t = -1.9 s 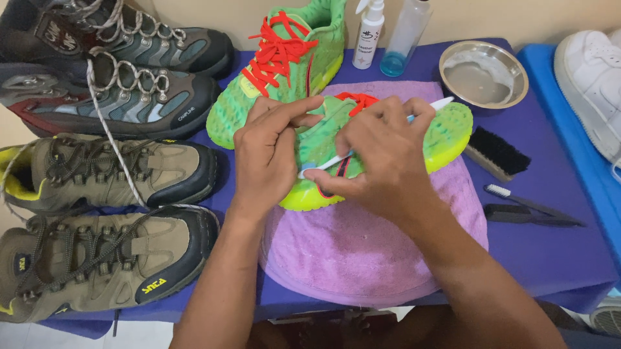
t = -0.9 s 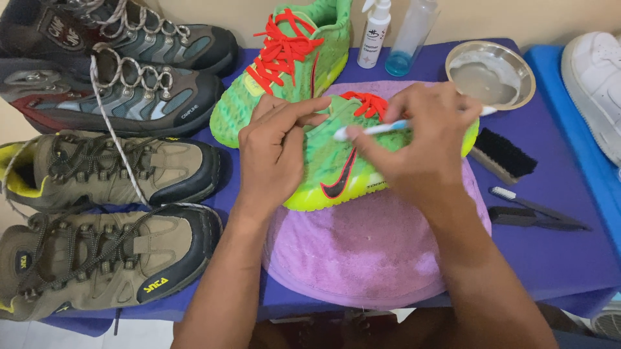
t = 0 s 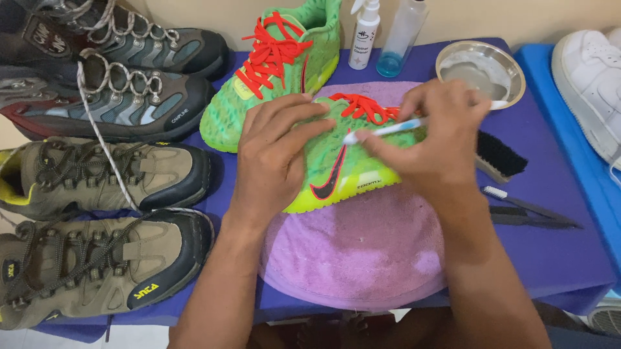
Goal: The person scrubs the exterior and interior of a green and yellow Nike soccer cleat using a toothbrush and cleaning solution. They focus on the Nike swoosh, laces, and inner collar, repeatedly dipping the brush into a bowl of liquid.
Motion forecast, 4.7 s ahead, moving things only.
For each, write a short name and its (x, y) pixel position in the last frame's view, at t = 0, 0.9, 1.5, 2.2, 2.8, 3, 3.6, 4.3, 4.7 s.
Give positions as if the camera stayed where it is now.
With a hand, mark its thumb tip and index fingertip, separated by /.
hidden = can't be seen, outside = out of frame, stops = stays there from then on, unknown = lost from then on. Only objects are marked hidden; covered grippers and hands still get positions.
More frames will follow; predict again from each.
white and blue toothbrush: (421, 122) (463, 120) (453, 128) (437, 140) (418, 148) (397, 161) (402, 158) (462, 125) (499, 102)
left hand: (303, 128)/(332, 122) (345, 144)/(339, 122) (332, 135)/(336, 122) (325, 129)/(334, 121) (326, 129)/(333, 121) (326, 130)/(334, 122) (327, 131)/(335, 122) (325, 127)/(327, 115) (322, 129)/(294, 88)
right hand: (357, 139)/(408, 119) (405, 128)/(450, 125) (383, 141)/(439, 134) (363, 164)/(422, 144) (344, 174)/(394, 156) (332, 189)/(376, 169) (334, 180)/(382, 161) (462, 98)/(460, 116) (512, 98)/(484, 103)

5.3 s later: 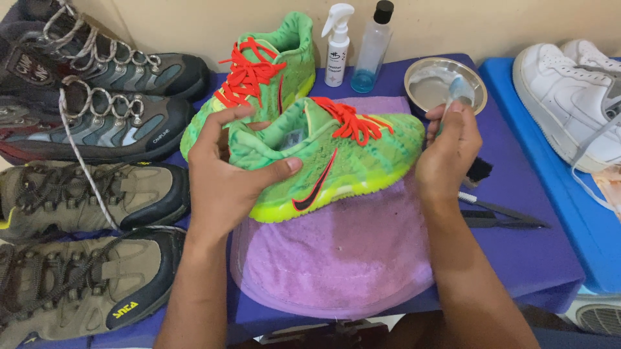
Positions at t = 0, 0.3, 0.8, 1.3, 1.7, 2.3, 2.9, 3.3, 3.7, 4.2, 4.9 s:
green and yellow Nike shoe with red laces: (326, 155) (341, 147) (349, 156) (335, 155) (328, 153) (335, 151) (328, 152) (329, 154) (340, 146) (345, 146) (345, 152)
white and blue toothbrush: (449, 109) (445, 113) (437, 117) (439, 114) (427, 119) (419, 122) (410, 120) (426, 106) (404, 136) (380, 156) (408, 181)
left hand: (298, 164)/(254, 114) (334, 190)/(289, 168) (301, 203)/(307, 202) (315, 191)/(285, 184) (300, 167)/(268, 165) (302, 178)/(273, 177) (314, 195)/(267, 137) (320, 200)/(274, 131) (339, 199)/(295, 151) (352, 207)/(312, 190) (356, 217)/(330, 189)
right hand: (456, 106)/(432, 117) (455, 111)/(430, 115) (446, 113)/(420, 120) (449, 109)/(423, 113) (427, 122)/(431, 99) (427, 118)/(425, 109) (415, 118)/(423, 116) (418, 117)/(434, 104) (403, 143)/(399, 129) (379, 157)/(373, 165) (371, 196)/(399, 189)

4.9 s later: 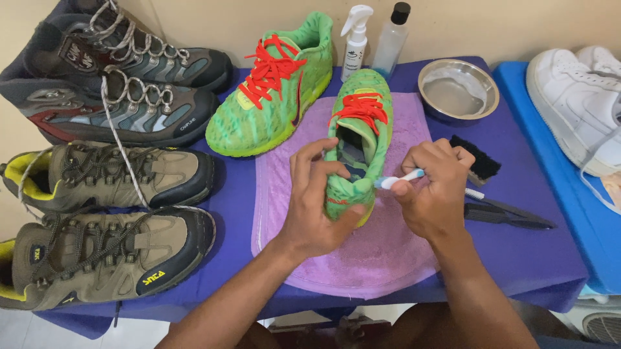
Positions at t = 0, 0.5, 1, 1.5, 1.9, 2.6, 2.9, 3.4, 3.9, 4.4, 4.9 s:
white and blue toothbrush: (419, 174) (408, 178) (407, 181) (418, 168) (410, 170) (417, 167) (412, 170) (416, 170) (408, 177) (407, 181) (405, 183)
left hand: (369, 204)/(345, 178) (330, 168)/(358, 159) (329, 168)/(363, 168) (328, 168)/(361, 171) (328, 169)/(360, 173) (329, 169)/(361, 172) (329, 168)/(357, 136) (322, 156)/(347, 119) (321, 154)/(352, 125) (323, 154)/(352, 129) (324, 155)/(354, 131)
right hand: (384, 185)/(410, 181) (354, 192)/(393, 174) (352, 196)/(389, 188) (365, 188)/(398, 176) (361, 188)/(391, 178) (370, 185)/(401, 174) (366, 185)/(396, 175) (373, 175)/(401, 175) (372, 172)/(393, 180) (373, 174)/(389, 182) (361, 187)/(386, 186)

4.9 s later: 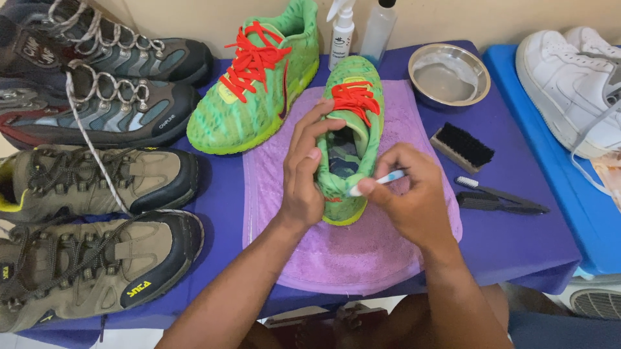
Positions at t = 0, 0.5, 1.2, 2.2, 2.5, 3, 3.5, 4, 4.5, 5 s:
white and blue toothbrush: (400, 174) (422, 145) (392, 151) (388, 141) (378, 138) (393, 142) (411, 158) (415, 160) (416, 186) (411, 192)
left hand: (314, 150)/(345, 123) (314, 149)/(343, 128) (316, 149)/(340, 128) (316, 147)/(340, 142) (319, 149)/(342, 143) (320, 147)/(341, 142) (318, 149)/(337, 145) (317, 142)/(338, 145) (319, 145)/(340, 151) (319, 144)/(339, 154)
right hand: (354, 181)/(380, 179) (351, 173)/(402, 158) (334, 192)/(380, 167) (330, 174)/(375, 158) (317, 171)/(360, 155) (332, 176)/(376, 159) (364, 164)/(396, 173) (376, 165)/(397, 167) (355, 214)/(397, 187) (335, 222)/(379, 204)

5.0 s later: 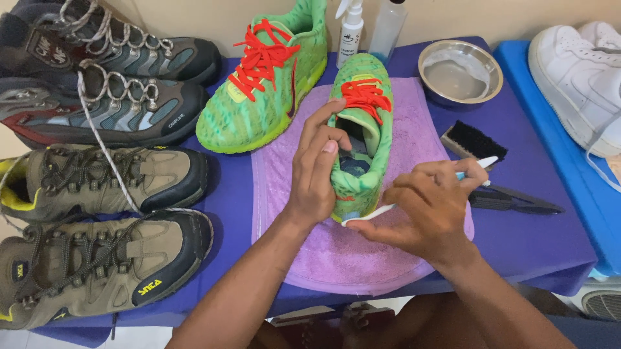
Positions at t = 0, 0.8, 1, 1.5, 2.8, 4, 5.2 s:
white and blue toothbrush: (422, 191) (427, 187) (428, 180) (443, 157) (448, 154) (438, 152) (408, 164)
left hand: (329, 142)/(348, 152) (334, 179)/(342, 165) (347, 193)/(344, 166) (349, 167)/(346, 153) (345, 166)/(344, 155) (340, 162)/(340, 152) (313, 136)/(327, 142)
right hand: (343, 221)/(388, 204) (369, 204)/(414, 187) (375, 190)/(412, 181) (358, 180)/(422, 156) (362, 181)/(426, 154) (354, 182)/(419, 156) (344, 177)/(389, 170)

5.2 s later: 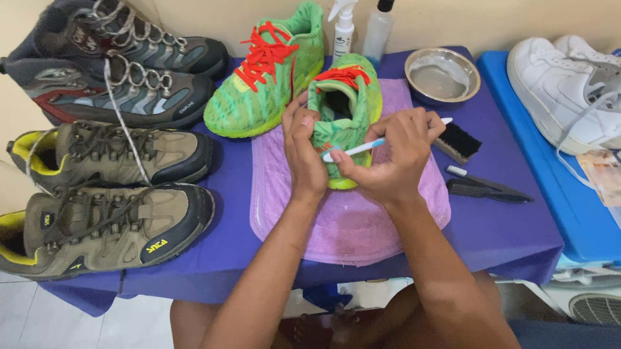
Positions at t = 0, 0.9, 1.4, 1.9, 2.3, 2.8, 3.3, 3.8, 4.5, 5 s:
white and blue toothbrush: (384, 141) (386, 146) (390, 144) (377, 150) (380, 155) (388, 159) (398, 156) (387, 168) (384, 169) (403, 151)
left hand: (306, 119)/(319, 127) (305, 128)/(317, 140) (310, 131)/(320, 142) (308, 132)/(318, 144) (311, 133)/(318, 145) (310, 132)/(319, 145) (313, 132)/(319, 145) (314, 134)/(320, 147) (310, 133)/(316, 147) (305, 136)/(310, 147)
right hand: (329, 150)/(369, 148) (332, 161)/(372, 153) (335, 162)/(376, 153) (322, 163)/(362, 156) (324, 172)/(364, 163) (333, 174)/(371, 168) (343, 166)/(381, 164) (331, 183)/(369, 176) (327, 190)/(364, 180) (357, 151)/(388, 154)

